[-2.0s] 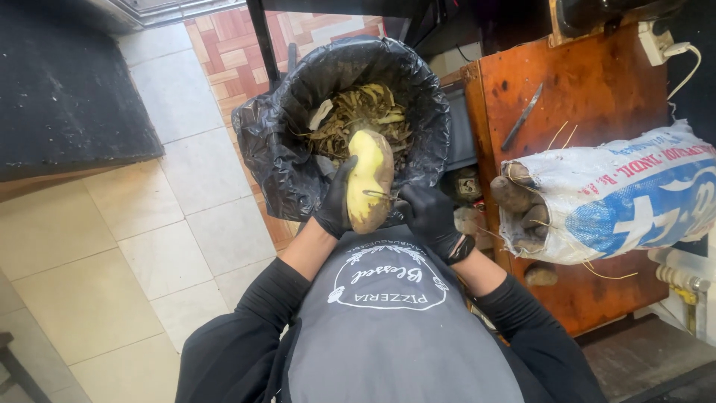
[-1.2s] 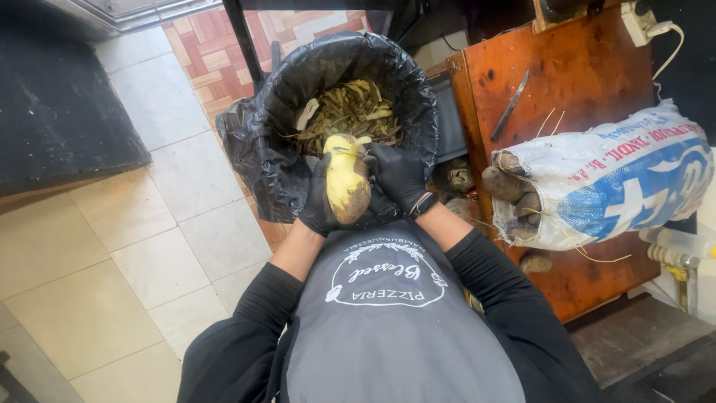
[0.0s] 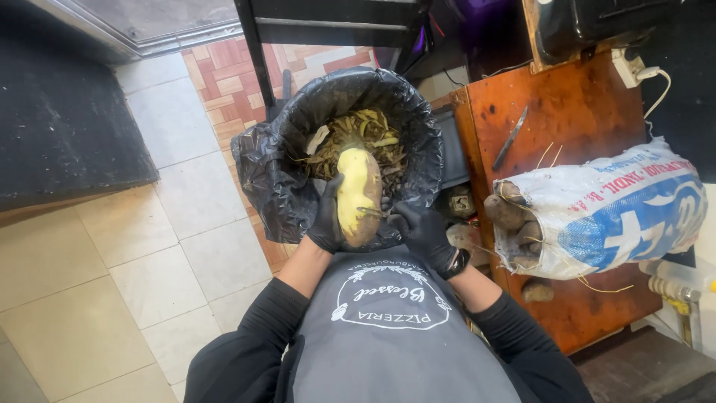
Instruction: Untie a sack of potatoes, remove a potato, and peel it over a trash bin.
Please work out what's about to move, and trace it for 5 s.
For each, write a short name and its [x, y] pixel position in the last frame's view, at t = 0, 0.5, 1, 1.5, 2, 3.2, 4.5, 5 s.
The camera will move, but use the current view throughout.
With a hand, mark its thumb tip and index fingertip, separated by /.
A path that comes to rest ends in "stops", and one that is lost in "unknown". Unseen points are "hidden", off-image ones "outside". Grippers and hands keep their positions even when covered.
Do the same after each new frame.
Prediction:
small metal vegetable peeler: [379, 214] [377, 195] [382, 163] [384, 218] [378, 205] [382, 199] [377, 195] [375, 175]
left hand: [343, 177]/[365, 175] [349, 175]/[370, 176] [348, 181]/[373, 184] [352, 182]/[370, 181] [354, 179]/[369, 182] [351, 180]/[368, 184] [352, 179]/[346, 169] [344, 180]/[357, 180]
right hand: [388, 214]/[387, 214] [388, 196]/[383, 192] [382, 165]/[385, 169] [387, 220]/[394, 228] [384, 204]/[386, 214] [383, 197]/[386, 208] [378, 193]/[380, 208] [379, 172]/[376, 182]

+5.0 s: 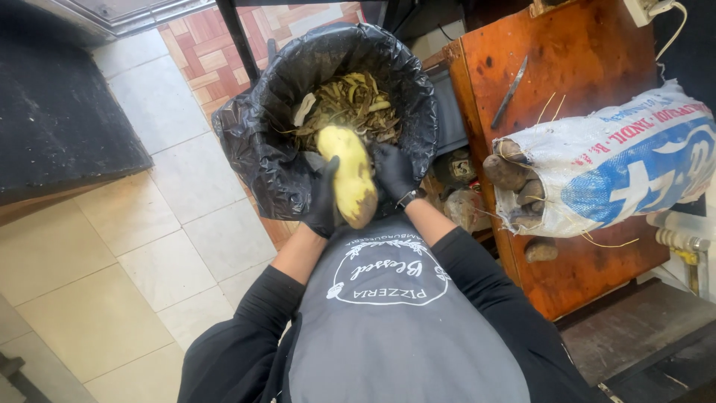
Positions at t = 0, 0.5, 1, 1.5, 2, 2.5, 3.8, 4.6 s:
large partly peeled potato: [350, 176] [367, 176] [363, 176] [361, 177] [352, 176] [344, 175] [349, 188] [368, 190]
small metal vegetable peeler: [370, 151] [391, 182] [384, 182] [381, 179] [375, 169] [365, 155] [359, 140] [380, 139]
left hand: [337, 158]/[350, 157] [358, 160]/[374, 161] [347, 154]/[367, 154] [347, 156]/[363, 155] [342, 155]/[348, 153] [331, 156]/[338, 152] [341, 169]/[345, 168] [355, 172]/[367, 177]
right hand: [374, 147]/[372, 158] [388, 193]/[392, 193] [392, 179]/[394, 192] [385, 178]/[391, 192] [377, 171]/[378, 183] [367, 170]/[368, 172] [369, 142]/[370, 141] [385, 143]/[391, 147]

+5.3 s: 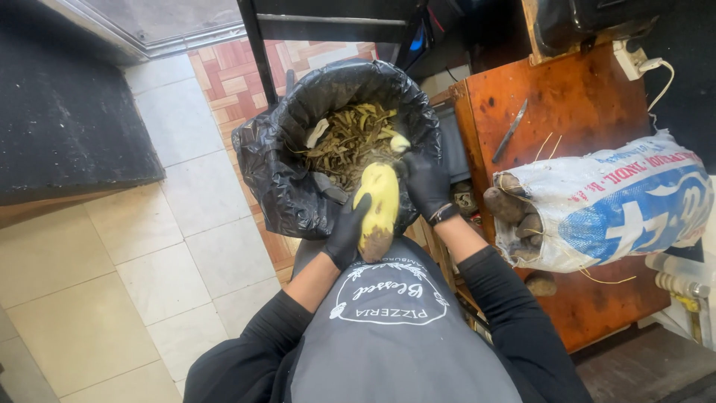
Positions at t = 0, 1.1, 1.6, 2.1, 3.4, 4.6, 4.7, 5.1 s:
large partly peeled potato: [377, 210] [380, 201] [359, 192] [370, 211] [359, 204] [363, 209] [362, 214] [364, 219]
small metal vegetable peeler: [397, 163] [402, 165] [389, 212] [394, 164] [377, 157] [388, 188] [397, 178] [395, 176]
left hand: [372, 197]/[367, 188] [388, 224]/[367, 180] [346, 178]/[363, 176] [362, 204]/[371, 201] [359, 193]/[361, 180] [387, 216]/[369, 181] [387, 220]/[371, 186] [377, 207]/[374, 195]
right hand: [400, 167]/[404, 165] [407, 166]/[410, 169] [396, 221]/[400, 215] [396, 169]/[400, 175] [380, 160]/[391, 165] [397, 192]/[401, 191] [404, 185]/[406, 186] [395, 179]/[406, 186]

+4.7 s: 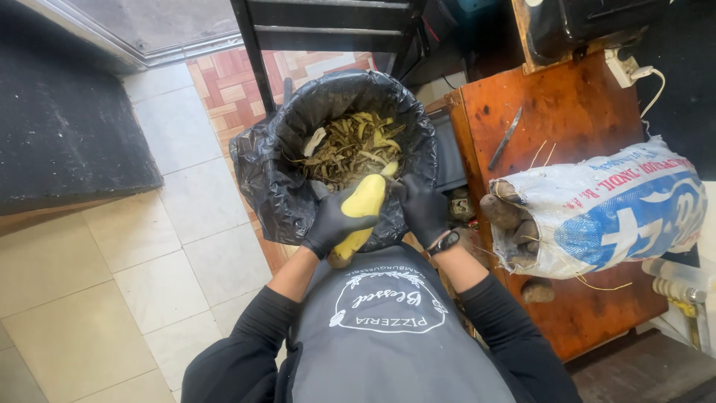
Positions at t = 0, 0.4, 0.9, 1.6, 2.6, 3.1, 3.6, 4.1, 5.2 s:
large partly peeled potato: [358, 218] [360, 223] [361, 207] [343, 196] [366, 217] [358, 206] [350, 203] [340, 199] [355, 202]
small metal vegetable peeler: [393, 181] [391, 179] [375, 207] [391, 201] [389, 167] [370, 199] [358, 172] [348, 169] [366, 177]
left hand: [384, 224]/[367, 191] [373, 211]/[370, 199] [343, 167]/[366, 166] [329, 164]/[350, 163] [360, 193]/[370, 194] [342, 178]/[368, 187] [337, 179]/[355, 181] [328, 171]/[349, 171] [341, 181]/[361, 184]
right hand: [400, 188]/[402, 189] [391, 183]/[402, 189] [377, 206]/[388, 209] [396, 201]/[392, 207] [397, 171]/[399, 178] [373, 203]/[382, 204] [369, 178]/[374, 184] [353, 172]/[365, 181] [376, 187]/[386, 190]

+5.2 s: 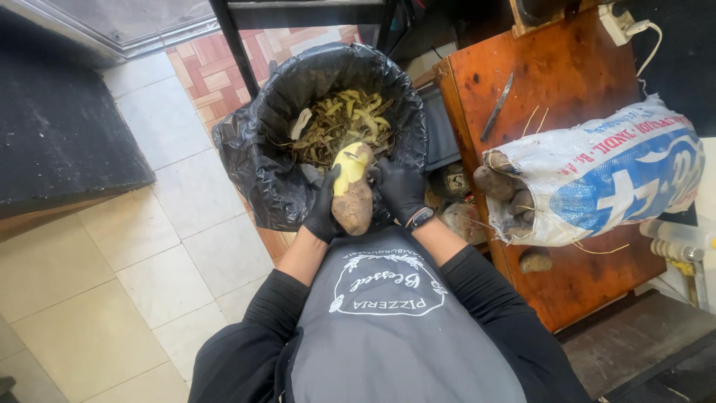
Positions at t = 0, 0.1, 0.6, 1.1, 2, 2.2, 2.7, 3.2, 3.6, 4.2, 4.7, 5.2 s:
large partly peeled potato: [352, 188] [350, 189] [358, 196] [359, 199] [352, 195] [350, 201] [353, 203] [353, 217] [348, 222] [339, 214] [342, 226] [337, 229]
small metal vegetable peeler: [362, 162] [362, 161] [384, 153] [379, 162] [362, 168] [378, 155] [379, 174] [389, 162] [379, 159] [378, 188] [380, 180] [383, 167]
left hand: [336, 167]/[358, 170] [336, 166]/[355, 168] [342, 173]/[363, 175] [340, 177]/[361, 182] [348, 178]/[356, 179] [346, 190]/[348, 186] [345, 189]/[356, 197] [351, 202]/[357, 204] [352, 210]/[347, 185] [357, 215]/[337, 176] [349, 222]/[342, 184] [336, 210]/[343, 190]
right hand: [373, 172]/[384, 174] [369, 169]/[380, 173] [393, 155]/[400, 164] [382, 171]/[397, 173] [371, 175]/[385, 179] [381, 159]/[390, 167] [383, 182]/[392, 184] [387, 159]/[389, 166] [380, 159]/[382, 163] [379, 178]/[384, 183] [384, 178]/[388, 188] [389, 168]/[385, 176]

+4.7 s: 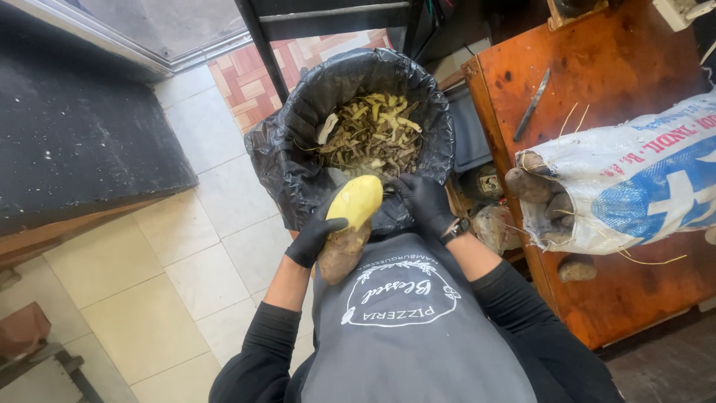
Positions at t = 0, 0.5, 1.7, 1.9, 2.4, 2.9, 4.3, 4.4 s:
large partly peeled potato: [348, 227] [344, 230] [374, 205] [371, 197] [366, 207] [365, 205] [364, 191] [365, 193]
small metal vegetable peeler: [389, 181] [390, 168] [416, 206] [384, 213] [382, 180] [385, 203] [375, 202] [375, 202]
left hand: [355, 223]/[350, 186] [342, 212]/[351, 192] [358, 177]/[380, 177] [355, 176]/[371, 176] [354, 189]/[364, 189] [358, 184]/[374, 189] [354, 170]/[369, 176] [355, 171]/[369, 177]
right hand: [392, 179]/[397, 190] [396, 169]/[393, 177] [412, 199]/[413, 214] [387, 219]/[395, 214] [393, 184]/[401, 183] [391, 210]/[402, 210] [382, 205]/[395, 203] [383, 206]/[397, 202]

